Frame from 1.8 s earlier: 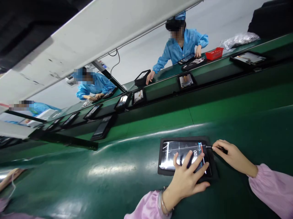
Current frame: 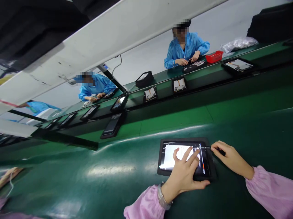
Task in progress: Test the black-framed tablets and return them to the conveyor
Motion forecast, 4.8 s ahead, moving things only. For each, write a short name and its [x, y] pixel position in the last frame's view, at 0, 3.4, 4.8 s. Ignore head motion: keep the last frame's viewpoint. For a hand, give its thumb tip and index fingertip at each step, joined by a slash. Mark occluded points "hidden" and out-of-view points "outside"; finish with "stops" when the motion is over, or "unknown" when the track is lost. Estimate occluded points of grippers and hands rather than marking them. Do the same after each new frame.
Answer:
black-framed tablet in foam tray: [185, 158] [234, 96] [234, 96]
black-framed tablet in foam tray: [112, 125] [155, 141] [245, 162]
black test cable plug: [209, 148] [224, 145] [218, 154]
left hand: [212, 184]/[200, 161] [132, 140]/[133, 142] [162, 160]/[160, 151]
right hand: [212, 147]/[212, 152] [229, 147]/[225, 147] [219, 151]/[218, 158]

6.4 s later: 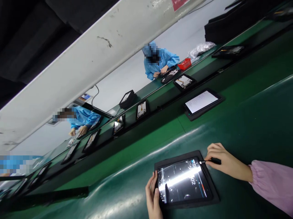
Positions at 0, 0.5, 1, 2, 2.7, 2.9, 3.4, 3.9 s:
left hand: [155, 187]/[154, 177] [155, 187]/[155, 177] [157, 187]/[157, 178] outside/[206, 201] outside/[201, 212] [200, 216]/[196, 199] outside/[199, 183] [216, 211]/[195, 188]
right hand: [204, 158]/[208, 164] [207, 161]/[209, 165] [207, 159]/[208, 166] [205, 163]/[209, 165] [205, 165]/[214, 172] [205, 163]/[213, 170] [207, 163]/[208, 166] [207, 163]/[203, 162]

